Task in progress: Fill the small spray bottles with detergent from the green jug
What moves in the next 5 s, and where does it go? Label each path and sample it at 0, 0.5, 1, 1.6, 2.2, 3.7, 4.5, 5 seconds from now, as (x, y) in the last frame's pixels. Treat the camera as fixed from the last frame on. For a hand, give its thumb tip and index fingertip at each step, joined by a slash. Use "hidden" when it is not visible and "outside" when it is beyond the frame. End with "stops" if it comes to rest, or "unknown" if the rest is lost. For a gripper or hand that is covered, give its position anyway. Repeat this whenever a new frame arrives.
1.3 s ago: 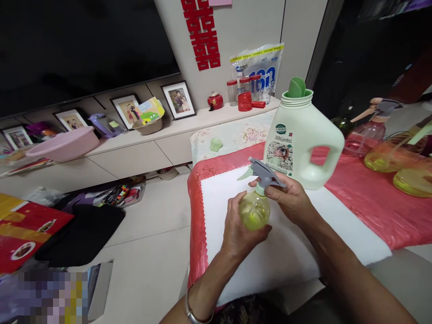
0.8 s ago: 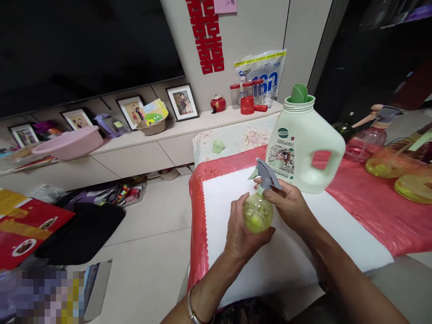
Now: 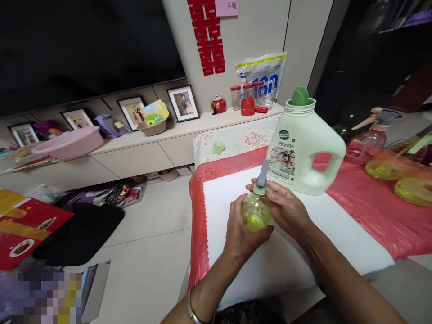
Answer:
yellow translucent spray bottle: (256, 212) (255, 212) (254, 211) (256, 217) (265, 226) (267, 234) stops
grey and green trigger spray head: (262, 176) (261, 176) (260, 176) (263, 178) (273, 179) (274, 182) (272, 182) (266, 181)
left hand: (269, 227)/(248, 195) (267, 227)/(248, 196) (266, 225)/(247, 196) (267, 233)/(250, 197) (279, 253)/(264, 206) (280, 253)/(272, 213) (281, 254)/(272, 216) (280, 250)/(270, 212)
right hand: (265, 190)/(253, 182) (264, 189)/(253, 184) (261, 192)/(253, 185) (262, 198)/(254, 187) (272, 194)/(261, 187) (276, 193)/(259, 177) (274, 197)/(260, 174) (271, 194)/(257, 178)

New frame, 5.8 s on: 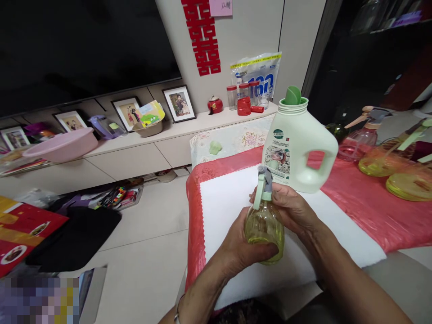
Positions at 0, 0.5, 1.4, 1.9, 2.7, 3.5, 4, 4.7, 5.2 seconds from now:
yellow translucent spray bottle: (264, 232) (262, 220) (258, 193) (332, 210) (417, 203) (404, 201) stops
grey and green trigger spray head: (264, 182) (268, 176) (267, 169) (386, 179) outside outside stops
left hand: (282, 250)/(272, 214) (270, 232)/(260, 206) (255, 199)/(247, 185) (262, 208)/(259, 194) (261, 209)/(261, 198) (260, 209)/(260, 198) (254, 211)/(251, 191) (245, 222)/(246, 193) (245, 221)/(246, 192)
right hand: (271, 196)/(258, 196) (270, 188)/(262, 184) (253, 203)/(258, 176) (322, 212)/(340, 191) (412, 192)/(428, 187) (410, 216)/outside (263, 214)/(265, 198) (273, 214)/(281, 191) (271, 214)/(279, 192)

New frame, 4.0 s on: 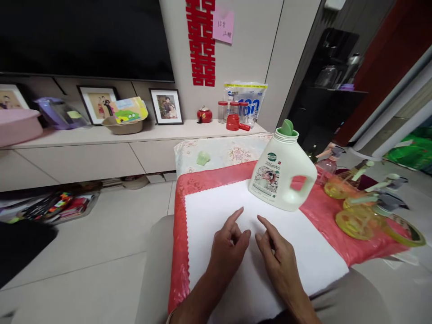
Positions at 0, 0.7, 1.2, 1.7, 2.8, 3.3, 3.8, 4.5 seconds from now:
pale green detergent jug: (281, 171) (281, 171) (281, 171) (281, 171) (281, 171) (281, 171) (284, 167) (259, 177)
left hand: (249, 230)/(243, 209) (234, 241)/(237, 210) (234, 240)/(237, 209) (235, 241)/(236, 207) (250, 203)/(255, 205) (239, 206)/(246, 206) (238, 209)/(245, 208) (240, 209)/(245, 209)
right hand: (257, 234)/(257, 217) (264, 233)/(274, 211) (263, 234)/(271, 211) (262, 233)/(270, 210) (258, 234)/(255, 216) (307, 193)/(318, 180) (300, 164)/(297, 170) (278, 171)/(278, 174)

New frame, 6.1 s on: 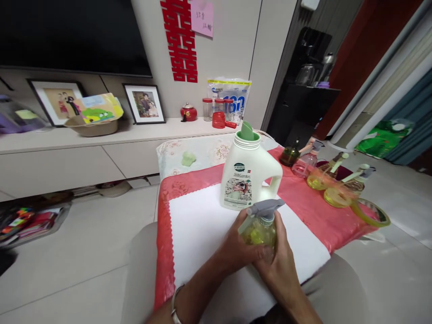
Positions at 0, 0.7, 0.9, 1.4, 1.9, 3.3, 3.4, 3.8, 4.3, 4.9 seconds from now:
yellow translucent spray bottle: (259, 236) (261, 275) (258, 269) (257, 253) (258, 249) (302, 214) (311, 194) (306, 142) (289, 134) (285, 131)
grey and green trigger spray head: (265, 210) (247, 223) (238, 225) (240, 209) (230, 210) (190, 188) (189, 187) (193, 188) stops
right hand: (254, 243)/(278, 210) (278, 298)/(256, 236) (273, 295)/(254, 236) (258, 268)/(255, 222) (250, 265)/(260, 220) (293, 218)/(313, 182) (296, 207)/(317, 167) (296, 153)/(307, 108) (285, 142)/(280, 104) (287, 137)/(273, 102)

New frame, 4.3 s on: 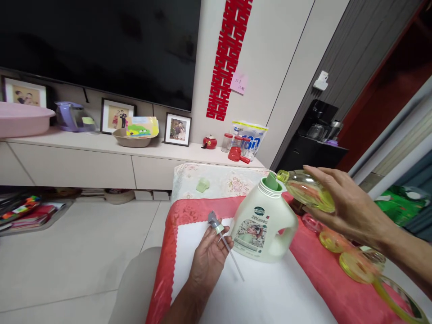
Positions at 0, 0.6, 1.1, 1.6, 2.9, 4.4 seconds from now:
yellow translucent spray bottle: (308, 190) (304, 186) (303, 185) (303, 184) (301, 179) (298, 172)
grey and green trigger spray head: (215, 221) (215, 222) (215, 221) (215, 222) (216, 221) (206, 224)
right hand: (308, 199)/(305, 168) (309, 195)/(299, 165) (310, 192)/(297, 166) (314, 191)/(296, 166) (311, 184)/(291, 165) (314, 173)/(283, 166)

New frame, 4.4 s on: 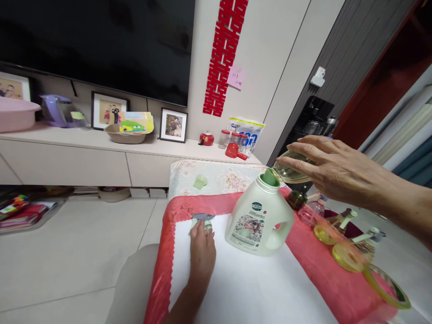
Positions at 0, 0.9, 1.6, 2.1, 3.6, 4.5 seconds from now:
yellow translucent spray bottle: (295, 167) hidden (263, 298) (255, 280) (242, 282) (239, 271)
grey and green trigger spray head: (204, 221) (207, 216) (203, 221) (213, 224) (222, 226) (217, 225)
left hand: (213, 231)/(207, 222) (219, 227)/(209, 218) (217, 228)/(212, 220) (232, 235)/(223, 221) (226, 229)/(233, 233) (222, 226)/(228, 232)

